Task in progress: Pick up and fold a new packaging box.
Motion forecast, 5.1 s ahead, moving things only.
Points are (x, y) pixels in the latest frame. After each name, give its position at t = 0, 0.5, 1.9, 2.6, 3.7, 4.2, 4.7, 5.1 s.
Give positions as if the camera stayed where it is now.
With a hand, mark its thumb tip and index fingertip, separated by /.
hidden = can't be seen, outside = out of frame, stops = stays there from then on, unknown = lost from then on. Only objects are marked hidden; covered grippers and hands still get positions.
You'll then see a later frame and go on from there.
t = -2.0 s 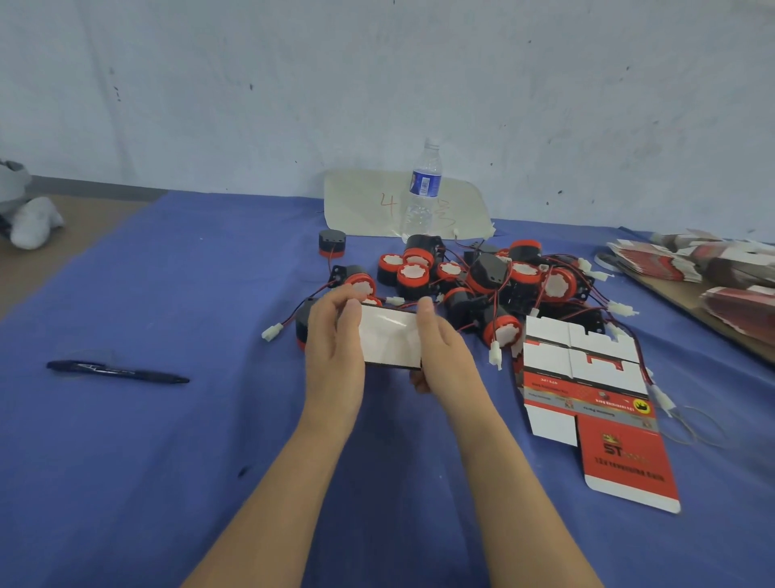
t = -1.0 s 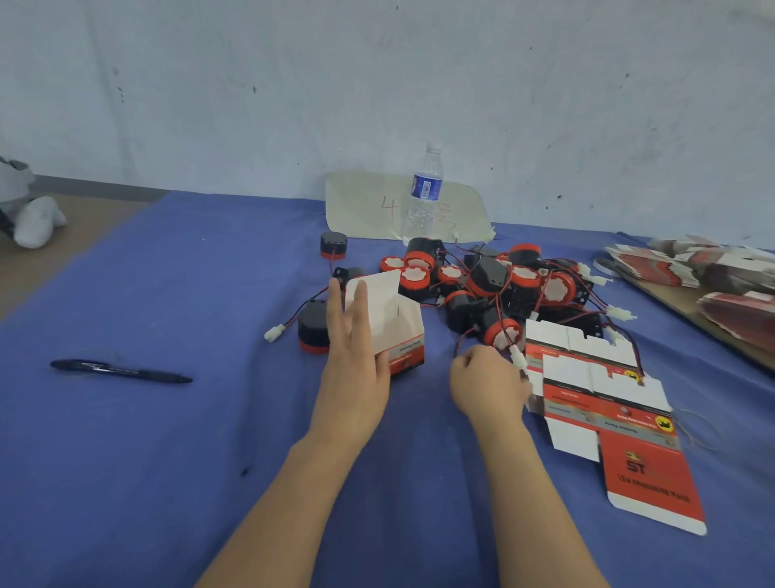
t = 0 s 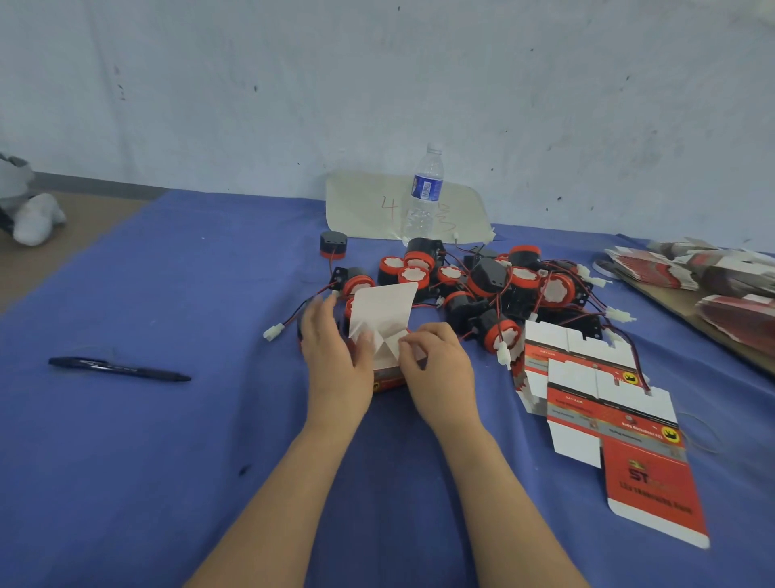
red and white packaging box: (385, 354) (384, 355) (391, 373) (401, 350) (387, 353) (374, 351) (383, 350) (376, 349)
left hand: (363, 328)/(343, 297) (363, 346)/(367, 322) (398, 325)/(388, 319) (350, 300)/(381, 319) (406, 344)/(376, 318) (321, 318)/(329, 316) (329, 330)/(349, 310) (362, 320)/(341, 307)
right hand: (406, 338)/(402, 346) (405, 341)/(399, 354) (404, 331)/(391, 323) (443, 312)/(437, 306) (424, 333)/(422, 324) (423, 334)/(411, 330) (435, 351)/(425, 333) (442, 321)/(419, 339)

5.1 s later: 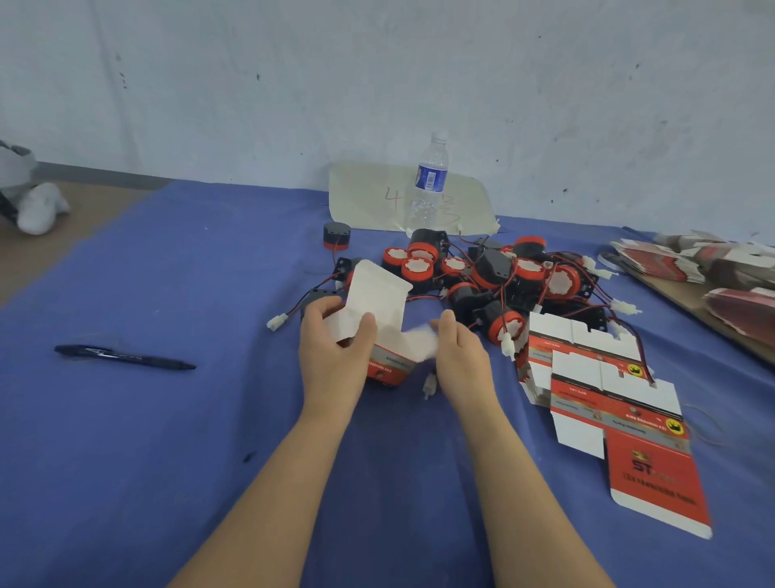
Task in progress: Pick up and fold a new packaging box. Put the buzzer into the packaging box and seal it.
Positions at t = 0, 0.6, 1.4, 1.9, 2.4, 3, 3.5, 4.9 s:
red and white packaging box: (380, 339) (362, 330) (374, 339) (378, 341) (371, 344) (371, 344) (373, 343) (388, 337)
red and black wired buzzer: (503, 323) (474, 325) (468, 326) (491, 241) (372, 325) (367, 337) (376, 339) (380, 338)
left hand: (366, 310)/(345, 296) (336, 314)/(300, 296) (337, 327)/(315, 307) (332, 325)/(328, 306) (322, 327)/(329, 307) (341, 324)/(333, 307) (367, 323)/(331, 317) (382, 339)/(384, 327)
right hand: (447, 312)/(423, 330) (439, 367)/(425, 369) (460, 338)/(485, 313) (492, 272)/(482, 205) (348, 336)/(368, 293) (368, 331)/(373, 342) (398, 336)/(384, 346) (363, 351)/(374, 367)

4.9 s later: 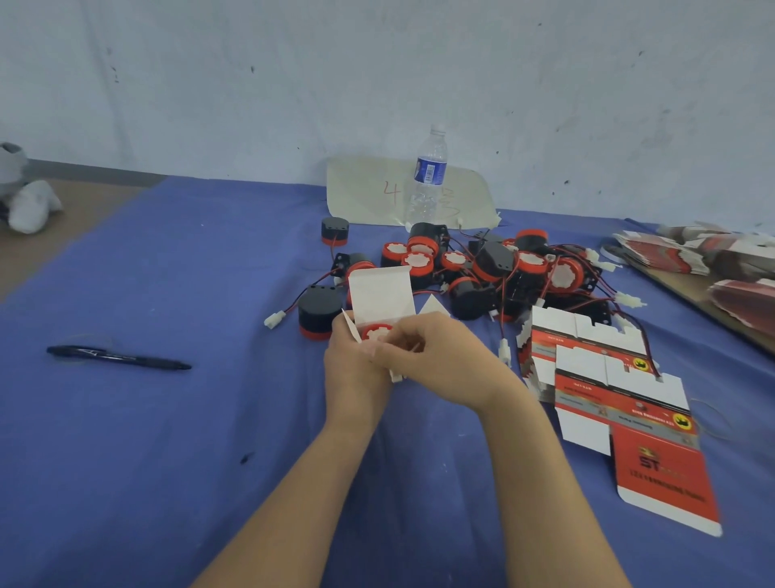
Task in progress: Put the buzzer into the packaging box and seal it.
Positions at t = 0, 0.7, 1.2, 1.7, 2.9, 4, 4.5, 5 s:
red and black wired buzzer: (379, 336) (385, 340) (385, 340) (387, 341) (391, 342) (393, 343) (399, 343) (405, 343)
left hand: (382, 336)/(383, 324) (382, 331)/(367, 311) (393, 331)/(373, 313) (390, 332)/(373, 313) (392, 335)/(381, 315) (390, 336)/(381, 315) (430, 343)/(424, 335) (406, 320)/(402, 328)
right hand: (362, 349)/(374, 365) (457, 336)/(436, 337) (418, 308)/(415, 257) (421, 311)/(398, 278) (411, 316)/(414, 312) (426, 318)/(428, 282) (446, 318)/(440, 266) (448, 292)/(449, 315)

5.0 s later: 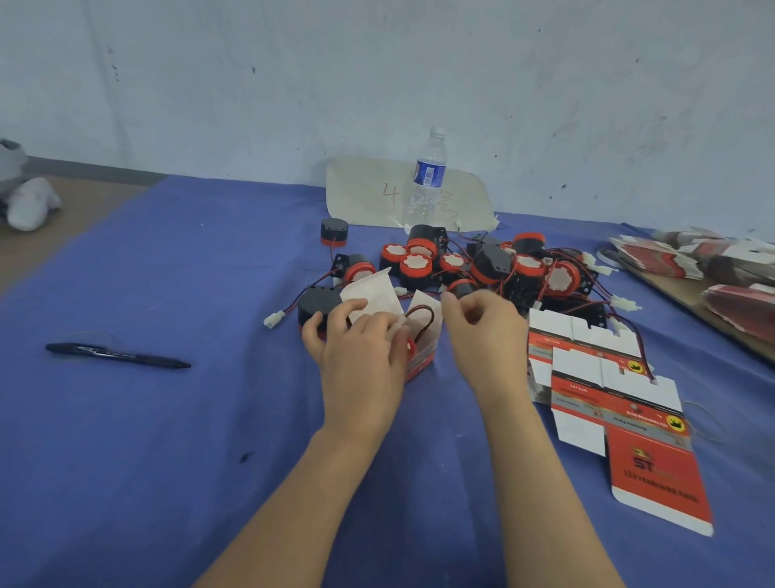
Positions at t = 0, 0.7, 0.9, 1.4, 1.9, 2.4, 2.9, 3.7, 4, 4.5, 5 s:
red and black wired buzzer: (404, 343) (395, 331) (392, 330) (391, 330) (394, 330) (393, 330) (391, 331) (391, 328) (387, 332) (389, 330) (393, 334)
left hand: (405, 321)/(402, 329) (383, 345)/(408, 325) (384, 345)/(409, 339) (385, 345)/(411, 326) (383, 346)/(408, 329) (386, 346)/(407, 323) (385, 345)/(408, 325) (381, 340)/(404, 327) (387, 337)/(389, 325) (372, 329)/(350, 292) (379, 330)/(385, 323)
right hand: (447, 294)/(448, 316) (430, 303)/(419, 299) (413, 308)/(414, 313) (409, 306)/(419, 317) (425, 320)/(433, 286) (434, 323)/(421, 322) (412, 319)/(408, 324) (415, 324)/(416, 345) (412, 329)/(417, 331) (413, 326)/(428, 313) (419, 334)/(412, 322)

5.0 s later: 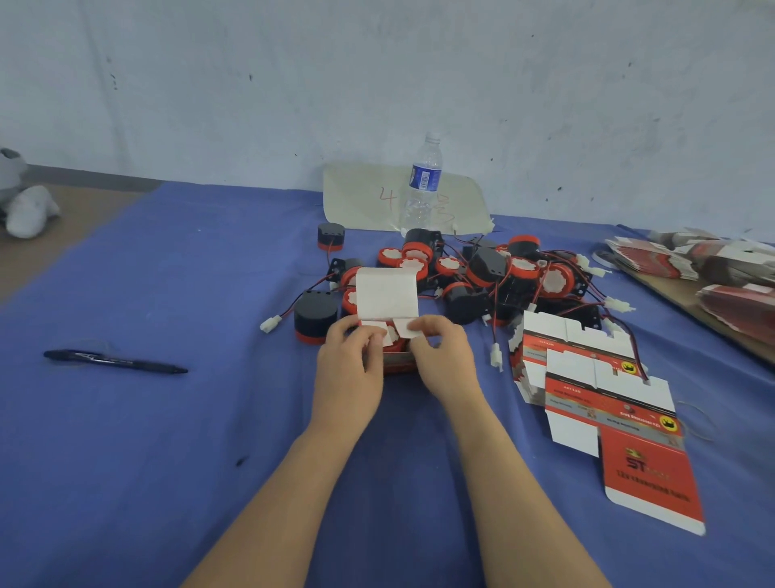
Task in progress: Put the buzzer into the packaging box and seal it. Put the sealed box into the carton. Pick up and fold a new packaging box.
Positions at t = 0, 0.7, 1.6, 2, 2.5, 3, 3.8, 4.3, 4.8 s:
red and white packaging box: (390, 336) (394, 350) (394, 350) (389, 349) outside hidden hidden hidden hidden
red and white packaging box: (613, 423) (613, 423) (613, 423) (613, 423) (613, 423) (613, 423) (606, 412) (576, 335) (376, 281)
left hand: (374, 333)/(381, 326) (369, 338)/(381, 324) (386, 339)/(392, 334) (377, 344)/(368, 323) outside unknown
right hand: (414, 337)/(407, 325) (413, 346)/(396, 307) (411, 331)/(399, 331) (414, 342)/(395, 330) outside unknown

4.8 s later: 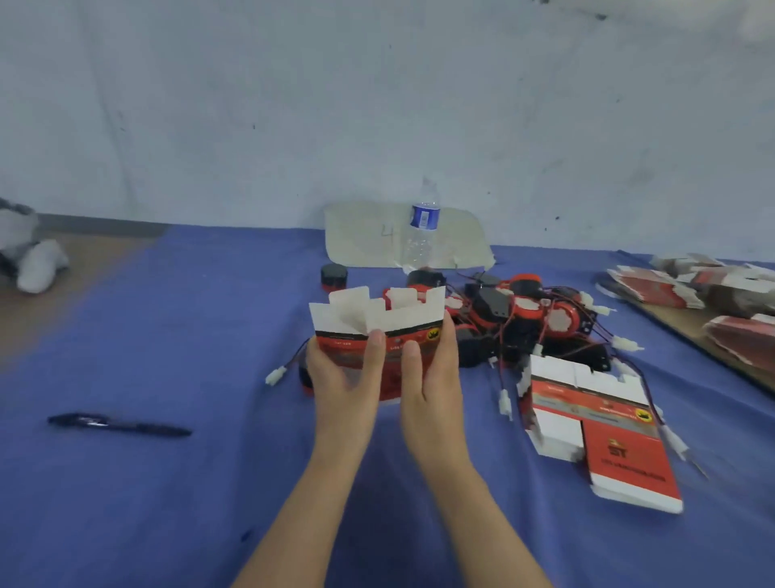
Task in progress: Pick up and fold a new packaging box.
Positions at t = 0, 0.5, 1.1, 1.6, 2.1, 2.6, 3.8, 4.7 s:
red and white packaging box: (379, 339) (407, 371) (393, 387) (396, 402) (401, 424) (429, 429) (430, 385) (413, 384)
left hand: (384, 332)/(352, 314) (415, 357)/(406, 335) (361, 363)/(360, 330) (362, 353)/(379, 358) (360, 343)/(375, 362) (391, 357)/(408, 360) (436, 399)/(392, 337) (376, 381)/(369, 374)
right hand: (406, 336)/(431, 296) (434, 339)/(415, 330) (422, 359)/(415, 339) (414, 357)/(397, 377) (393, 375)/(393, 380) (423, 381)/(403, 389) (488, 348)/(424, 391) (413, 388)/(415, 394)

